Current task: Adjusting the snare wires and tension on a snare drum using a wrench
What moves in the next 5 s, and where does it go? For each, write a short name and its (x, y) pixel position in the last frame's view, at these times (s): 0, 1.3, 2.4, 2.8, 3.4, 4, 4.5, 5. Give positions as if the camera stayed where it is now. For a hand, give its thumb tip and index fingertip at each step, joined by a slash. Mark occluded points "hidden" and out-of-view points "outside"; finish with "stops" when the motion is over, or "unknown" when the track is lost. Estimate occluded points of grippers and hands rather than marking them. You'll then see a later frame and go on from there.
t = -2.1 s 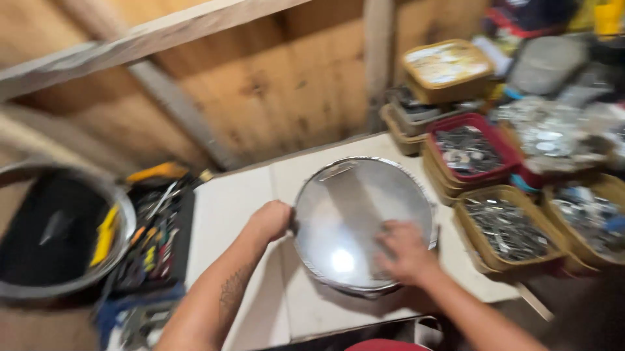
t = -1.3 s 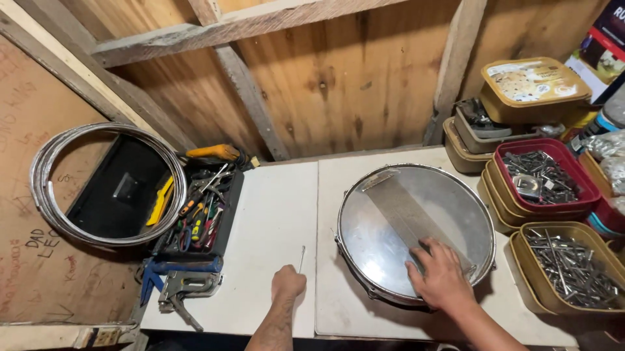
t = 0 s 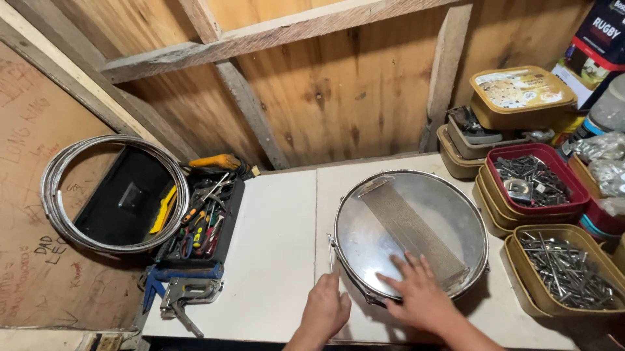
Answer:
snare drum: (410, 237) (410, 237) (410, 237) (410, 237) (371, 222) stops
small silver wrench: (332, 258) hidden (315, 239) (304, 245) (295, 252) (318, 270) (311, 255) (305, 240)
left hand: (343, 296)/(339, 267) (390, 251)/(377, 241) (287, 222)/(289, 215) (276, 231)/(277, 225) (292, 255)/(272, 257) (321, 310)/(315, 295) (369, 250)/(356, 236) (279, 225)/(279, 224)
right hand: (386, 303)/(376, 275) (399, 303)/(377, 279) (370, 298)/(359, 276) (366, 300)/(356, 275) (381, 285)/(370, 257) (379, 284)/(372, 256) (377, 283)/(370, 267) (376, 285)/(371, 266)

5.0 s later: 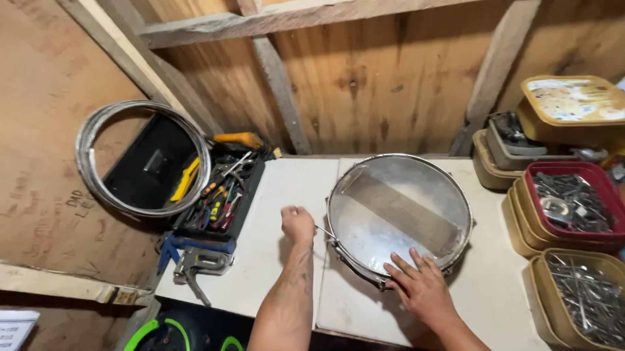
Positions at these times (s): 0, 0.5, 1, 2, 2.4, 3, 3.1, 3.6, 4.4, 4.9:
small silver wrench: (321, 229) (323, 261) (328, 260) (340, 259) (334, 259) (325, 259) (337, 262) hidden hidden (316, 257)
left hand: (297, 210)/(297, 209) (322, 288)/(321, 287) (384, 228)/(375, 223) (357, 292)/(361, 277) (333, 200)/(340, 185) (326, 292)/(327, 272) (346, 295)/(348, 276) (337, 197)/(342, 180) (374, 247)/(365, 244) (303, 264)/(306, 267)

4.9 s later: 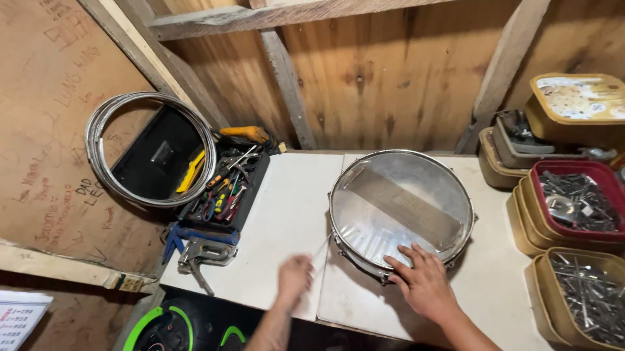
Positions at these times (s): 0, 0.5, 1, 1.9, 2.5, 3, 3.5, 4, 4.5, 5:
small silver wrench: (320, 252) (311, 251) (322, 213) stops
left hand: (307, 258)/(310, 261) (312, 262)/(315, 263) (339, 221)/(338, 218) (324, 239)/(326, 233) (327, 235)/(330, 231) (327, 239)/(329, 244) (332, 238)/(345, 223) (328, 236)/(347, 224) (322, 238)/(324, 225) (330, 226)/(329, 217)

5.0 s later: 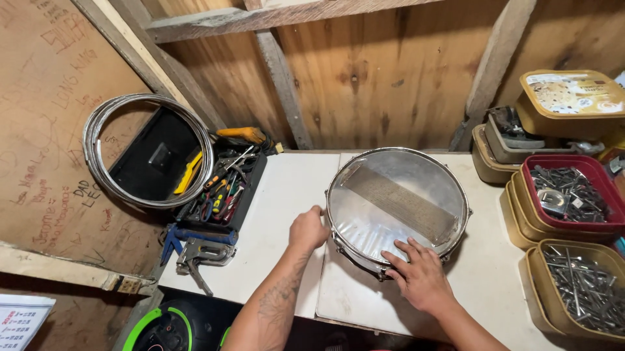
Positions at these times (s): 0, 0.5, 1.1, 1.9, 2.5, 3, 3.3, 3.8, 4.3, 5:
left hand: (324, 223)/(324, 216) (328, 222)/(328, 222) (322, 221)/(323, 217) (336, 239)/(338, 217) (323, 226)/(325, 227) (325, 228)/(325, 224) (325, 233)/(334, 219) (328, 238)/(345, 227) (331, 221)/(331, 220) (323, 221)/(324, 219)

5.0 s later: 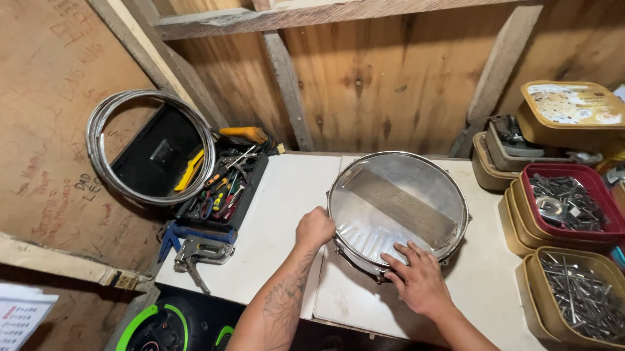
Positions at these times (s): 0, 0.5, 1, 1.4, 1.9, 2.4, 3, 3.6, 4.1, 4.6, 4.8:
metal tension rod: hidden hidden hidden hidden (313, 235) (314, 251) (303, 247) (379, 254) (447, 307) (463, 323) (453, 318)
small metal rim clamp: hidden hidden hidden hidden hidden hidden (324, 232) (387, 256) (453, 307) (465, 332) (469, 309)
left hand: (325, 223)/(325, 221) (328, 217)/(331, 218) (339, 218)/(330, 226) (342, 215)/(327, 218) (311, 225)/(314, 225) (313, 254)/(302, 256) (299, 253)/(303, 257) (372, 258)/(373, 257) (444, 309)/(441, 311) (471, 325)/(467, 325) (459, 298)/(461, 302)
right hand: (387, 275)/(383, 255) (387, 274)/(383, 255) (387, 274)/(383, 255) (387, 274)/(383, 255) (386, 275)/(382, 256) (383, 274)/(381, 255) (324, 236)/(324, 231) (388, 252)/(387, 246) (458, 307)/(450, 296) (469, 329)/(462, 318) (472, 317)/(471, 308)

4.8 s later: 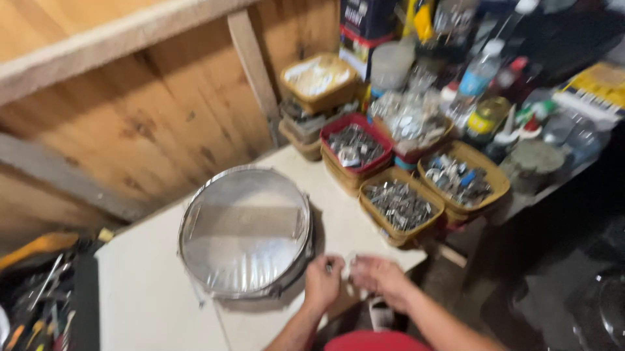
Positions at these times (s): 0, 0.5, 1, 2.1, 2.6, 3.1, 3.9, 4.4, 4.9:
snare drum: (246, 232) (246, 232) (246, 232) (246, 232) (246, 232) (262, 234) (264, 245) (252, 241) (252, 241)
metal tension rod: (344, 281) (325, 285) (326, 280) hidden hidden hidden hidden hidden hidden
small metal rim clamp: (352, 263) (351, 269) (347, 264) (366, 243) hidden hidden hidden hidden hidden
left hand: (339, 261)/(343, 263) (324, 285)/(322, 288) (322, 285)/(322, 283) (329, 282)/(324, 293) (228, 332)/(227, 321) (206, 319)/(204, 310) (220, 310)/(233, 300) (186, 286)/(189, 277) (194, 319)/(183, 310)
right hand: (356, 268)/(353, 260) (348, 273)/(349, 265) (341, 267)/(344, 267) (356, 246)/(355, 242) (330, 248)/(342, 247) (309, 257)/(311, 259) (309, 250)/(314, 222) (290, 310)/(278, 273) (282, 303)/(275, 263)

